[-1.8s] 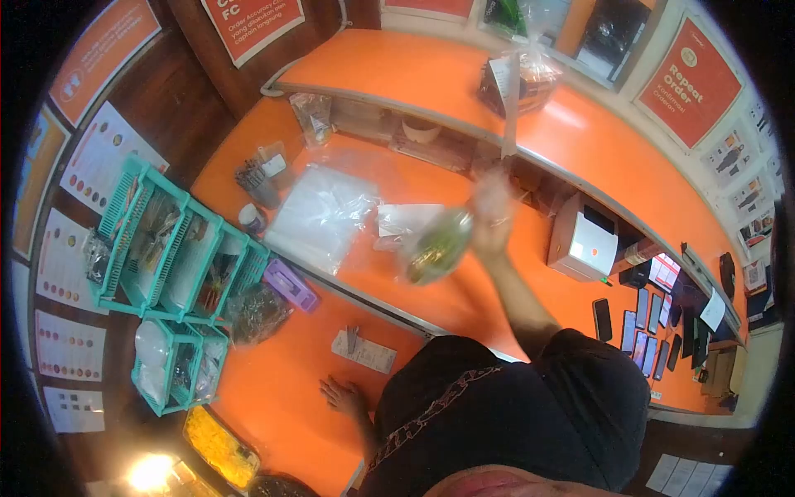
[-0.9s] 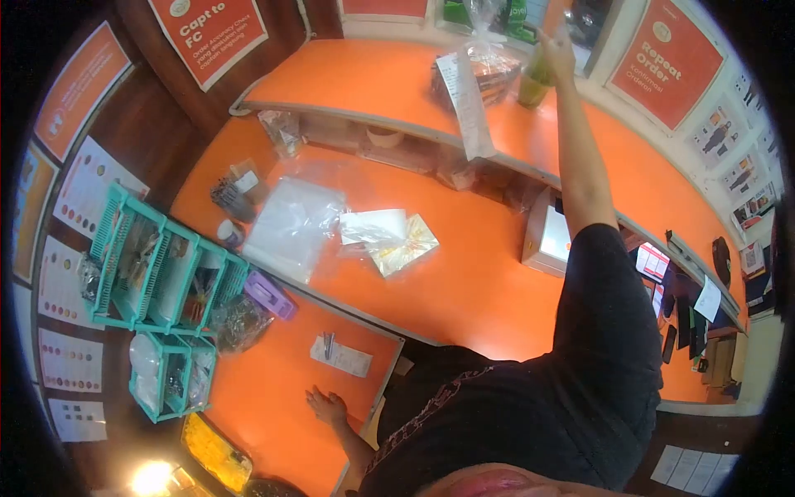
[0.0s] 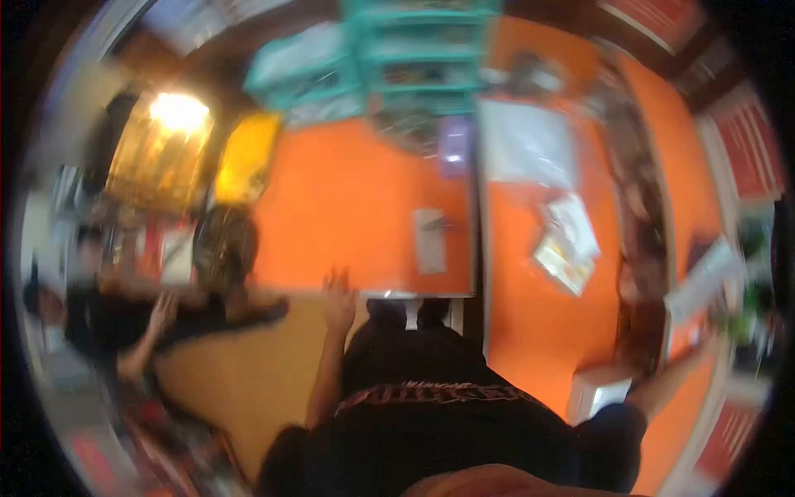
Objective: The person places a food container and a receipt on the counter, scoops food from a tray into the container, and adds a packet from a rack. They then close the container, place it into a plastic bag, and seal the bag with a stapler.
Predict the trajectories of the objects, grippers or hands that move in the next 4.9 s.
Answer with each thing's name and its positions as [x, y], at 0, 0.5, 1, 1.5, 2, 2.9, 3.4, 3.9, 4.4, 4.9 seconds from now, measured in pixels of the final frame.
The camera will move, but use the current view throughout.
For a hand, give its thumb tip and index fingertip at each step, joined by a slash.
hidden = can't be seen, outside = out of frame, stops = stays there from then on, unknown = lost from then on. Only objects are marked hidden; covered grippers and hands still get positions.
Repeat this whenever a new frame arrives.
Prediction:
long paper receipt: [430, 241] [430, 241] [430, 241] [430, 241] [403, 246] [73, 253] [70, 224] [71, 227] [76, 211] [79, 217]
small metal stapler: [437, 225] [437, 225] [437, 225] [437, 225] [402, 239] [418, 222] [410, 229] [402, 235] stops
left hand: [355, 291]/[350, 272] [303, 324]/[302, 311] [243, 382]/[244, 376] [280, 405]/[286, 405] [311, 292]/[315, 292] [69, 267]/[66, 259] [64, 239]/[62, 230] [63, 250]/[62, 240] [67, 215]/[63, 205] [65, 215]/[63, 204]
right hand: [718, 293]/[725, 290] [321, 322]/[319, 297] [277, 340]/[279, 329] [429, 246]/[434, 242] [402, 246]/[406, 230] [387, 216]/[409, 210] [73, 222]/[66, 219] [66, 211]/[68, 201] [65, 203]/[66, 191] [75, 220]/[85, 206]

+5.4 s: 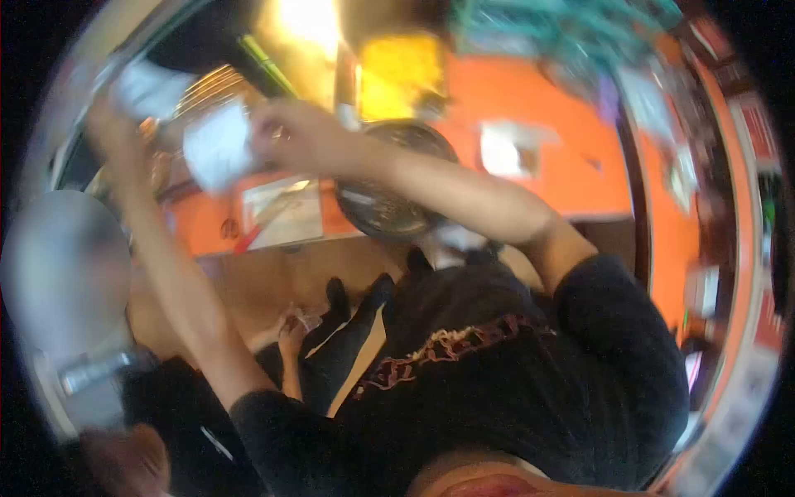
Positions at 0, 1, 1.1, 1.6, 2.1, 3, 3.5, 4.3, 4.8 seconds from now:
short paper receipt: [220, 144] [550, 169] stops
white paper food box: [511, 149] [526, 129] [527, 133] [541, 128] stops
left hand: [121, 96]/[115, 80] [523, 153]/[526, 149] [524, 154]/[525, 149] [453, 116]/[446, 110] [407, 105]/[407, 100] [440, 106]/[412, 108] [437, 110]/[421, 92] [453, 93]/[441, 90] [434, 98]/[428, 90]
right hand: [262, 146]/[257, 134] [557, 169]/[558, 158] [554, 164]/[556, 153] [568, 154]/[570, 138] [560, 145]/[561, 131] [542, 150]/[547, 131] [560, 160]/[564, 144] [566, 159]/[571, 144] [576, 158]/[581, 145]

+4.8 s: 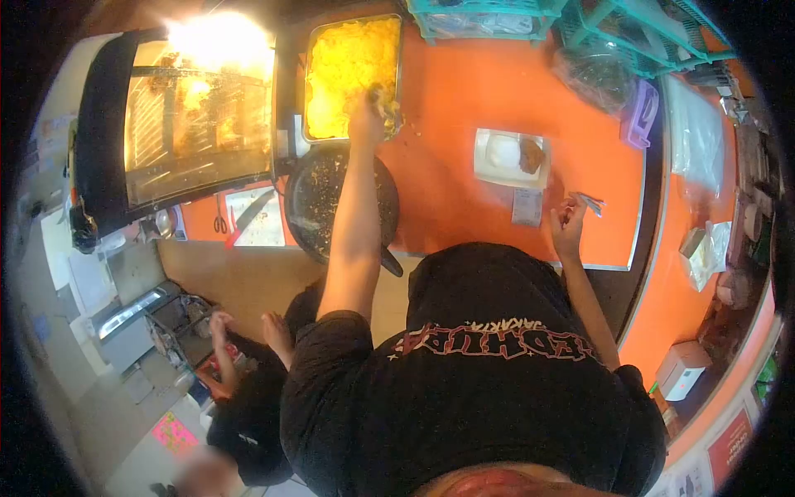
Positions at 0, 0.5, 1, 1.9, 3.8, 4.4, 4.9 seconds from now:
metal food scoop: [376, 97] [377, 112] [364, 114] [532, 161] [374, 117] stops
dark sauce packet: hidden hidden hidden hidden hidden [491, 148] [491, 166]
left hand: [382, 110]/[378, 98] [377, 126]/[382, 113] [350, 124]/[359, 125] [525, 185]/[526, 166] unknown
right hand: [553, 210]/[568, 194] [406, 149]/[411, 142] [390, 123]/[390, 114] [538, 190]/[542, 176] unknown

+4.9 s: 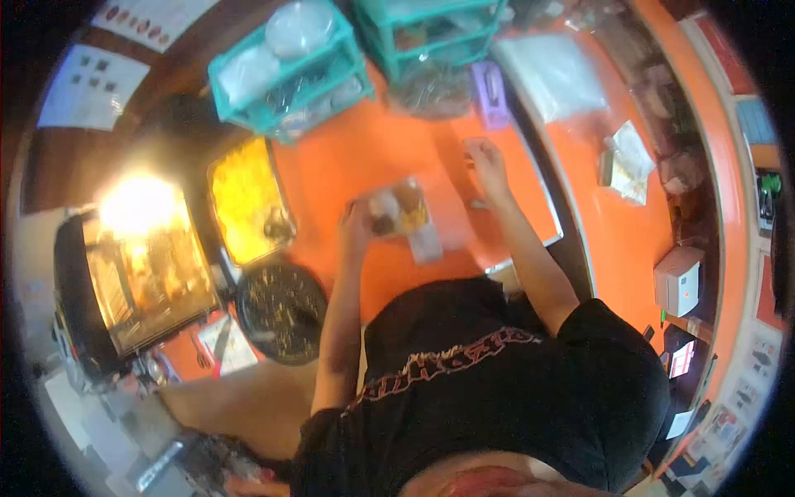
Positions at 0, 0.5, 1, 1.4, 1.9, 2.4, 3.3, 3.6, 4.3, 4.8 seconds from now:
small clear packet: hidden outside outside [378, 212] [381, 234] [376, 219] hidden hidden hidden hidden
left hand: [362, 206]/[365, 201] [341, 281]/[338, 281] [346, 293]/[336, 283] [356, 303]/[347, 296] [346, 258]/[329, 245] [342, 220]/[319, 204] [358, 232]/[357, 232] [362, 233]/[353, 226] [366, 228]/[371, 229] [376, 230]/[356, 216]
right hand: [470, 138]/[466, 140] outside outside [379, 213]/[372, 208] [379, 239]/[376, 232] [374, 229]/[370, 217] [424, 199]/[422, 186] [422, 198]/[420, 199] [413, 200]/[416, 208] [406, 203]/[401, 182]

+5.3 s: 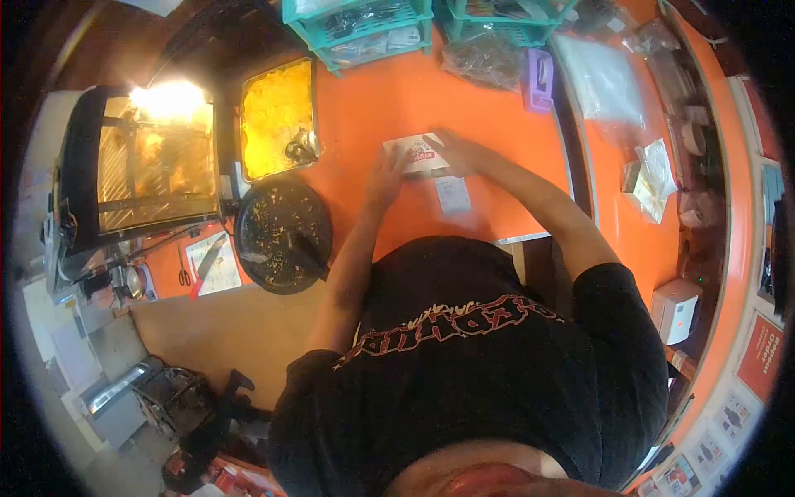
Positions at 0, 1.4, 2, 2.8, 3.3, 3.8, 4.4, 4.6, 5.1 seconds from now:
clear plastic bag: hidden [659, 111] [521, 157] [339, 265] [369, 241] [417, 213] [395, 165] [386, 136] [423, 258]
left hand: [402, 175]/[408, 152] [377, 254]/[371, 245] [472, 166]/[482, 162] [297, 288]/[290, 277] [340, 248]/[351, 245] [323, 232]/[316, 229] [322, 150]/[322, 125] [299, 142]/[285, 127] [361, 254]/[364, 245]
right hand: [443, 170]/[426, 135] [684, 110]/[683, 111] [518, 220]/[509, 187] [379, 255]/[379, 257] [388, 246]/[393, 237] [494, 188]/[502, 192] [447, 141]/[445, 131] [478, 121]/[475, 99] [490, 251]/[480, 238]

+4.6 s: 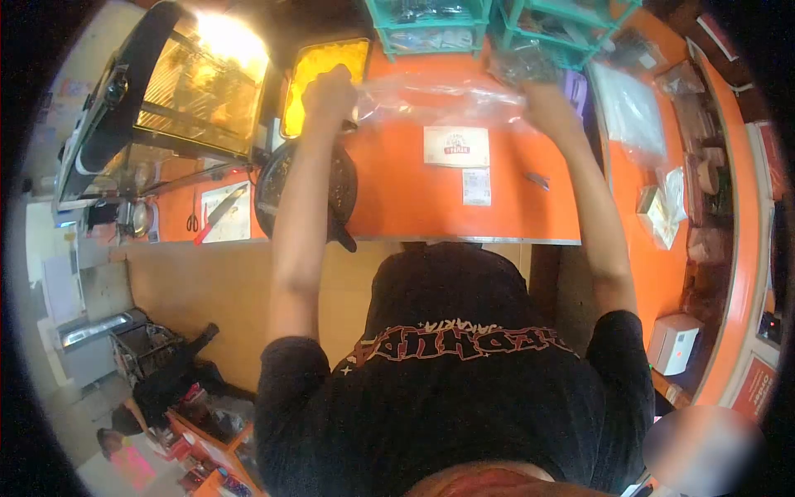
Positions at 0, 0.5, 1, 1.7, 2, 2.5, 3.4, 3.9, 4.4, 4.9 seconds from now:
white paper food box: [456, 145] [456, 145] [456, 145] [456, 145] [456, 145] [456, 145] [450, 128] [447, 187] [439, 188] [441, 176]
clear plastic bag: [437, 99] [448, 222] [490, 231] [438, 206] [438, 202] [445, 200] [457, 204] [432, 196] [433, 186] [435, 173]
left hand: [357, 89]/[346, 74] [388, 208]/[392, 201] [427, 241]/[438, 232] [412, 185]/[403, 176] [452, 198]/[450, 194] [452, 192]/[452, 178] [451, 151]/[438, 111] [446, 203]/[444, 174] [438, 206]/[438, 182] [417, 19]/[420, 18]
right hand: [520, 103]/[519, 85] [513, 227]/[505, 214] [548, 212]/[527, 210] [465, 213]/[462, 205] [471, 208]/[471, 200] [481, 199]/[481, 198] [499, 216]/[512, 211] [483, 184]/[481, 182] [474, 196]/[479, 183] [493, 178]/[498, 171]

